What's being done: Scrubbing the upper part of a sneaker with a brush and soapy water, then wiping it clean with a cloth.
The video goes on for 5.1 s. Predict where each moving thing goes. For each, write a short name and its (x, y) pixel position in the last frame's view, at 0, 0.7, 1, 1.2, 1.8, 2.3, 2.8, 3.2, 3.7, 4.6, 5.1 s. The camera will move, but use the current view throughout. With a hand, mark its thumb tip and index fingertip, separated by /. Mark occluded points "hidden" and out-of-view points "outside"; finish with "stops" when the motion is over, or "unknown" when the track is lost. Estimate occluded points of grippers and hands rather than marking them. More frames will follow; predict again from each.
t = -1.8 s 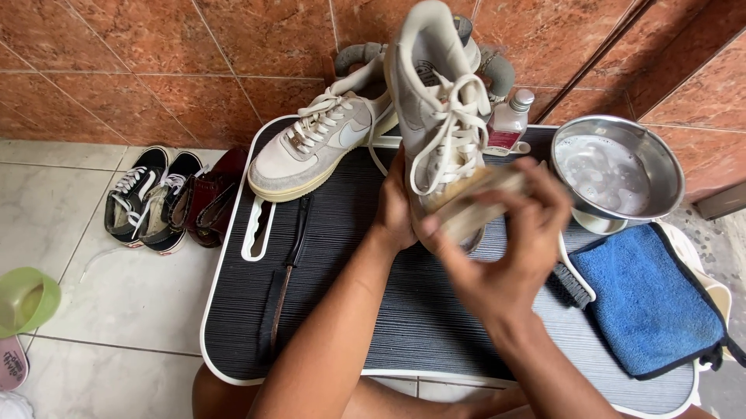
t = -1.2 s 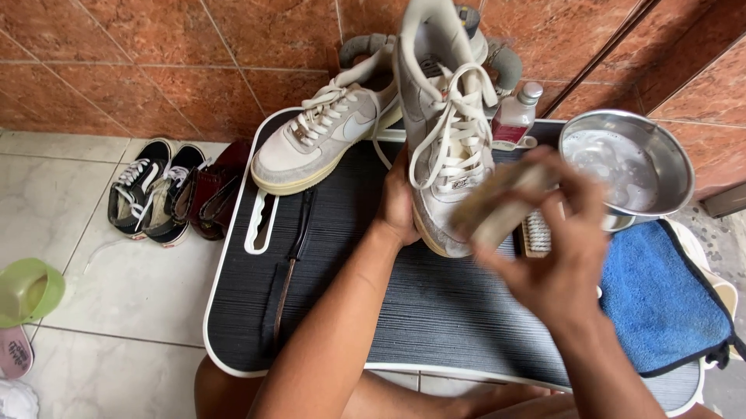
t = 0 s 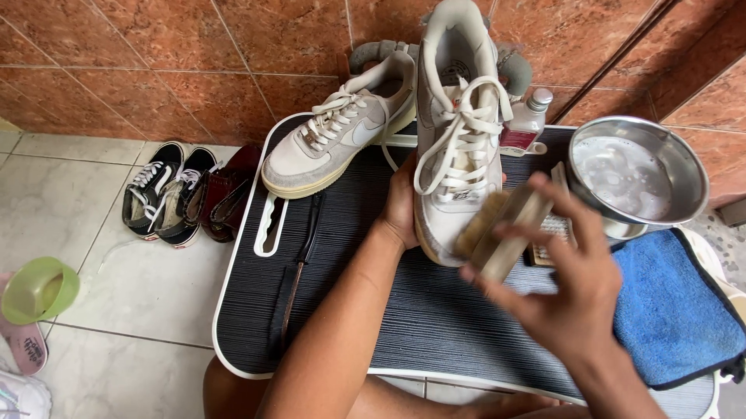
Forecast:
white and grey Nike sneaker: (458, 134) (459, 129) (459, 130) (448, 126) (447, 144) (453, 151) (455, 162) (457, 159) (453, 153) (453, 161) (443, 192)
wooden brush with tan bristles: (502, 232) (511, 184) (523, 172) (465, 228) (515, 217) (485, 220) (495, 197) (460, 249) (467, 206) (489, 200) (487, 242)
left hand: (421, 152)/(453, 146) (415, 144)/(454, 128) (426, 150)/(452, 130) (407, 143)/(440, 128) (405, 152)/(439, 148) (410, 139)/(437, 123) (417, 143)/(451, 132) (413, 143)/(452, 129) (413, 139)/(445, 126) (417, 141)/(447, 127) (421, 145)/(459, 149)
right hand: (467, 274)/(503, 230) (450, 191)/(498, 181) (464, 179)/(513, 167) (423, 262)/(455, 226) (485, 243)/(543, 229) (452, 254)/(504, 231) (473, 233)/(512, 200) (435, 295)/(474, 255) (435, 241)/(485, 212) (452, 228)/(502, 206) (466, 302)/(505, 246)

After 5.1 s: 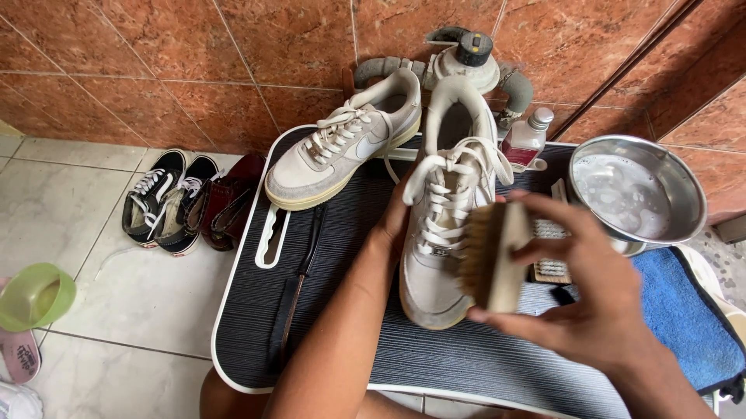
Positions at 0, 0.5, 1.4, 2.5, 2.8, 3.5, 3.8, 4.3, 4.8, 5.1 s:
white and grey Nike sneaker: (451, 204) (460, 210) (451, 225) (464, 208) (458, 207) (455, 210) (455, 213) (459, 215) stops
wooden brush with tan bristles: (497, 256) (456, 291) (533, 182) (527, 224) (650, 154) (628, 188) (677, 159) (661, 166) (680, 160) (664, 178)
left hand: (430, 156)/(468, 161) (423, 160)/(454, 170) (386, 181)/(404, 193) (398, 152)/(413, 177) (396, 149)/(409, 177) (405, 148)/(432, 158) (405, 150)/(429, 160) (411, 152)/(442, 157) (414, 158)/(436, 166) (417, 160)/(435, 170)
right hand: (473, 316)/(515, 260) (439, 351)/(468, 290) (488, 208)/(567, 163) (500, 264)/(561, 212) (620, 165)/(680, 153) (592, 191)/(648, 196) (702, 140)/(717, 162) (691, 140)/(695, 155) (728, 141)/(737, 145) (680, 158)/(723, 156)

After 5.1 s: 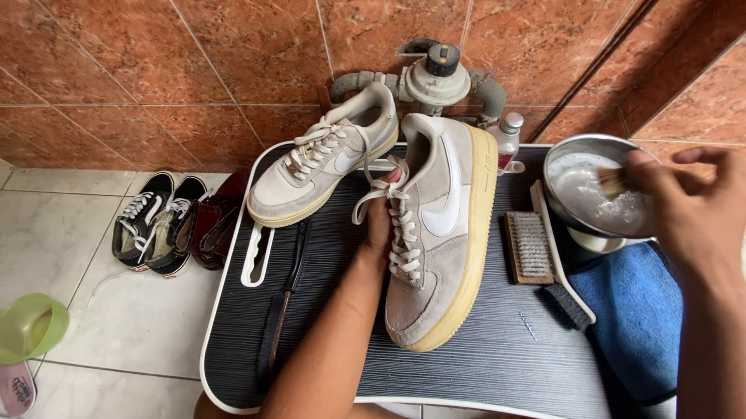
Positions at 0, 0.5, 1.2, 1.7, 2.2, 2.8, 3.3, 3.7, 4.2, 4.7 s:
white and grey Nike sneaker: (439, 232) (438, 237) (435, 249) (439, 248) (434, 258) (431, 266) (426, 270) (421, 271) (426, 273) (418, 278)
wooden brush with tan bristles: (632, 180) (543, 194) (447, 209) (468, 169) (483, 185) (498, 187) (465, 243) (455, 232) (481, 179) (477, 222)
left hand: (393, 176)/(412, 184) (394, 181)/(401, 197) (408, 202)/(417, 189) (407, 191)/(398, 213) (404, 199)/(418, 192) (411, 199)/(426, 197) (428, 203)/(436, 201) (420, 203)/(434, 204) (419, 207)/(437, 207) (416, 208)/(427, 211)
right hand: (644, 161)/(685, 156) (522, 233)/(587, 176) (414, 254)/(441, 189) (422, 183)/(477, 144) (456, 215)/(493, 165) (462, 199)/(507, 154) (437, 286)/(452, 216) (421, 281)/(434, 220) (449, 192)/(477, 154) (461, 268)/(460, 219)

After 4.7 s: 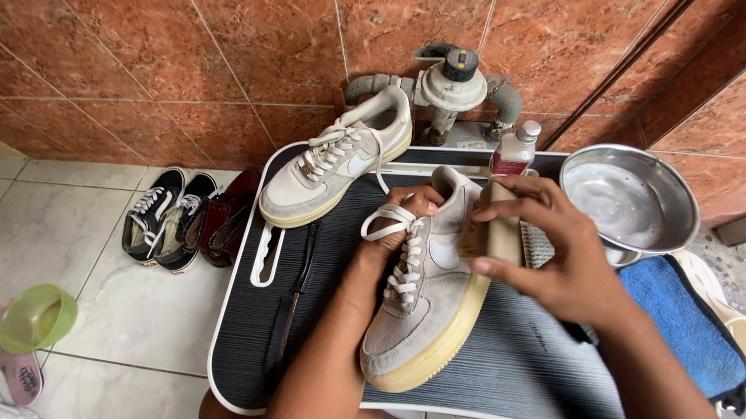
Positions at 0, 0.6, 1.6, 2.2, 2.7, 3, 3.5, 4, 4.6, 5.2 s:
white and grey Nike sneaker: (429, 279) (431, 277) (425, 280) (428, 284) (437, 281) (428, 283) (435, 277) (441, 279) stops
wooden brush with tan bristles: (493, 226) (495, 215) (496, 220) (479, 257) (482, 220) (451, 249) (469, 186) (471, 207) (474, 190) (459, 219)
left hand: (429, 209)/(440, 213) (426, 205)/(441, 208) (428, 208)/(441, 214) (435, 214)/(443, 217) (437, 209)/(447, 211) (434, 201)/(434, 221) (428, 192)/(441, 199) (433, 197)/(445, 206) (433, 204)/(448, 196) (425, 197)/(449, 192)
right hand: (475, 272)/(476, 223) (464, 254)/(480, 205) (456, 252)/(484, 207) (451, 308)/(472, 258) (444, 253)/(475, 207) (421, 309)/(427, 254) (428, 226)/(457, 183) (433, 240)/(463, 200) (436, 222)/(467, 177) (428, 264)/(440, 207)

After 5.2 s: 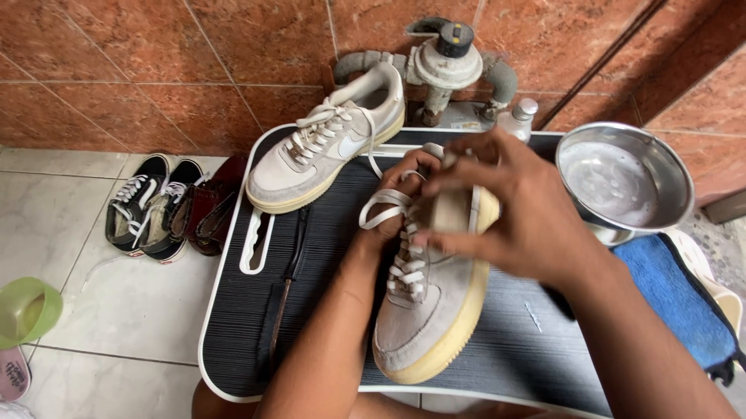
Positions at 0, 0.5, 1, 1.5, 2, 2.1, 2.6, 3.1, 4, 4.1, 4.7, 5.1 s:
wooden brush with tan bristles: (451, 203) (452, 176) (458, 232) (472, 168) (488, 178) (484, 175) (482, 186) (476, 175) (505, 176) (509, 189) (616, 170) (619, 169)
left hand: (415, 180)/(440, 174) (433, 183)/(443, 168) (429, 190)/(438, 181) (423, 186)/(439, 174) (433, 177)/(442, 168) (424, 173)/(435, 167) (439, 178)/(434, 163) (426, 175)/(429, 166) (437, 180)/(428, 167) (437, 182)/(428, 167) (434, 182)/(422, 165) (431, 179)/(418, 165)
right hand: (420, 249)/(431, 190) (418, 225)/(424, 184) (436, 292)/(436, 240) (434, 195)/(480, 137) (462, 202)/(474, 158) (468, 202)/(473, 158) (472, 195)/(475, 167) (449, 179)/(463, 171) (480, 177)/(495, 170) (496, 190)/(491, 179) (579, 185)/(621, 161) (583, 182)/(619, 163)

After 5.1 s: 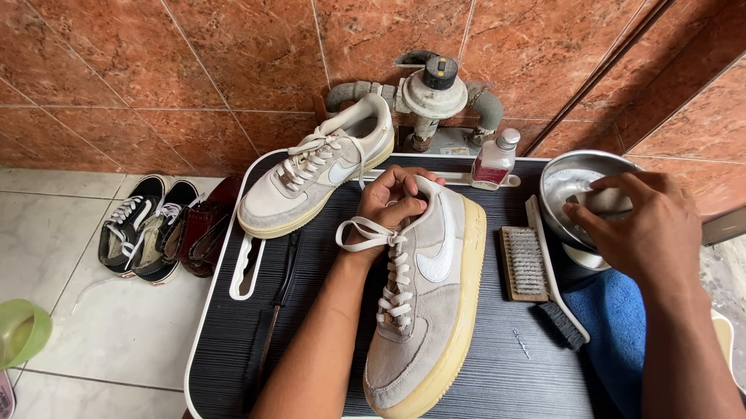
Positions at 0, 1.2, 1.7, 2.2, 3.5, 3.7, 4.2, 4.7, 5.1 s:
wooden brush with tan bristles: (604, 201) (635, 180) (637, 179) (649, 180) (634, 196) (608, 196) (468, 211) (441, 238) (457, 216)
right hand: (570, 213)/(604, 196) (662, 174)/(660, 172) (659, 173)/(658, 171) (678, 177)/(672, 165) (613, 188)/(649, 179) (624, 181)/(622, 173) (444, 238)/(468, 192) (421, 283)/(422, 237) (426, 257)/(441, 204)

